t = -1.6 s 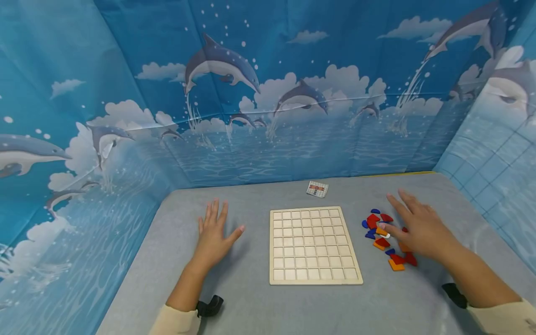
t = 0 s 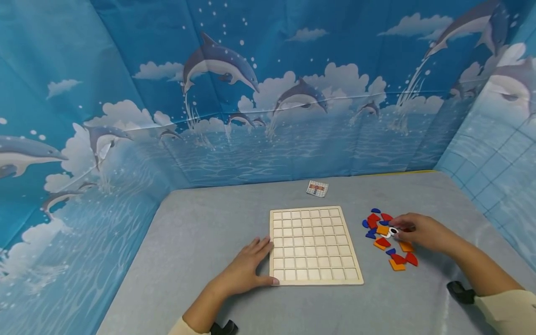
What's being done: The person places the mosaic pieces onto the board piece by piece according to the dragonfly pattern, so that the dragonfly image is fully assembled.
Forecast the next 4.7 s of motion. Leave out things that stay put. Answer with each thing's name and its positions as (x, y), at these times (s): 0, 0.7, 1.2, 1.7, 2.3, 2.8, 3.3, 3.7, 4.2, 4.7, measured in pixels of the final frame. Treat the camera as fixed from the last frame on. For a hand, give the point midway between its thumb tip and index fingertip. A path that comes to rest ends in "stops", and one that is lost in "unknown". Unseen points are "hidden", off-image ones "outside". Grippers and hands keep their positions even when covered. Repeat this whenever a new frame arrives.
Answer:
white eye piece with large pupil: (394, 231) (394, 231) (394, 228) (378, 224) (351, 219) (329, 217) (311, 218) (301, 216) (297, 220) (297, 221)
right hand: (400, 233) (399, 235) (398, 232) (383, 228) (358, 220) (336, 215) (319, 215) (309, 214) (306, 218) (305, 220)

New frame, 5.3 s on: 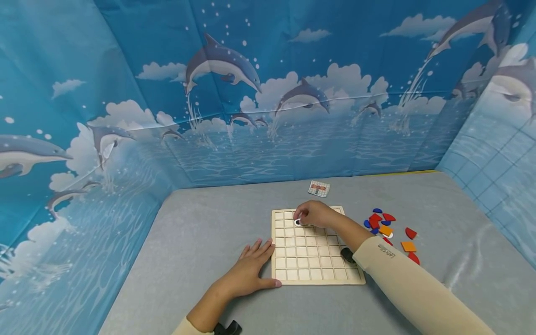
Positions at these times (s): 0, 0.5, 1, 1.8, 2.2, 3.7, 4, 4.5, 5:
right hand: (306, 221) (306, 214) (319, 204) (353, 198) (368, 205) (395, 232) (394, 235) (396, 235) (397, 230)

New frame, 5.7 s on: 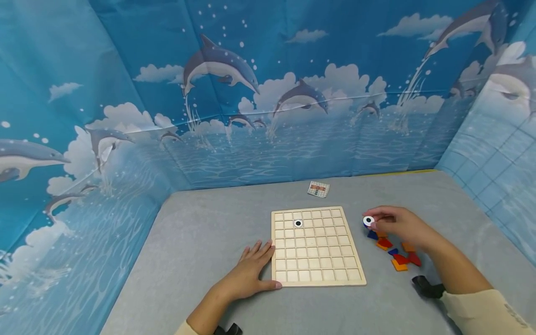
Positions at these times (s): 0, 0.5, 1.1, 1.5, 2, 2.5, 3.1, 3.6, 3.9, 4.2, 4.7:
white eye piece with small pupil: (368, 221) (345, 222) (324, 219) (314, 219) (309, 222) stops
right hand: (375, 220) (354, 221) (333, 216) (322, 216) (317, 220) (317, 221) (316, 222) (318, 213) (327, 204) (339, 195) (359, 193)

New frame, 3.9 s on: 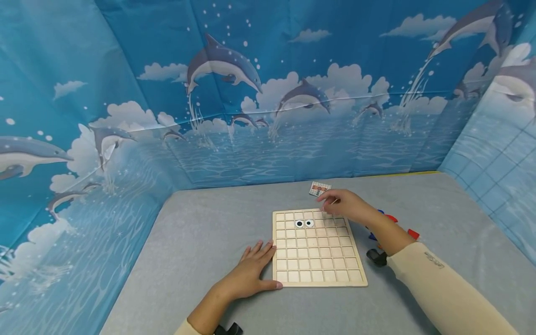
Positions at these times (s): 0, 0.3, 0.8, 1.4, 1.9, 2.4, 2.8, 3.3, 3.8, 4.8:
red quarter-circle piece: (376, 221) (376, 221) (376, 221) (376, 221) (376, 221) (376, 224) (375, 224) (375, 220) (372, 219) (336, 228)
right hand: (328, 204) (341, 196) (361, 194) (376, 206) (381, 220) (381, 226) (383, 227) (385, 227) (377, 219) (343, 228)

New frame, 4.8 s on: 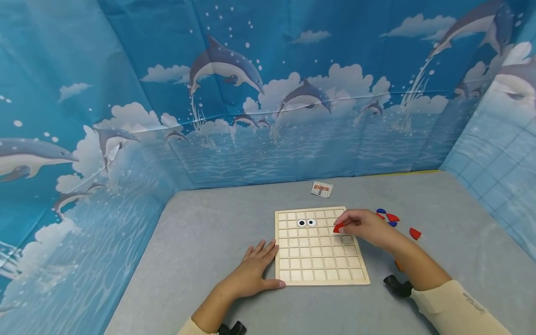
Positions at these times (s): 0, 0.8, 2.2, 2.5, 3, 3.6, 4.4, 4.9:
red quarter-circle piece: (338, 227) (312, 225) (303, 233) stops
right hand: (345, 227) (322, 222) (312, 231) (312, 230) (316, 223) (335, 203) (373, 199) (382, 207)

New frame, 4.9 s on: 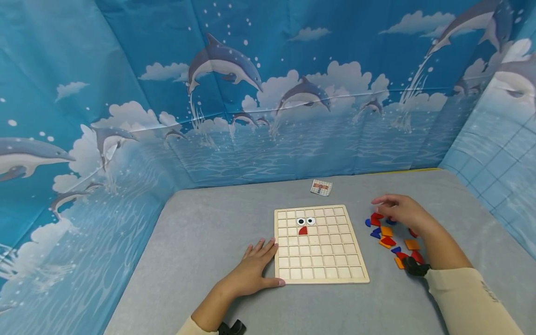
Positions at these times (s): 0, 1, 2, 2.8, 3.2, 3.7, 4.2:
red quarter-circle piece: (377, 216) (377, 215) (378, 213) (365, 212) (350, 214) (336, 220) (321, 228)
right hand: (381, 205) (384, 214) (387, 216) (371, 211) (358, 212) (343, 220) (330, 225)

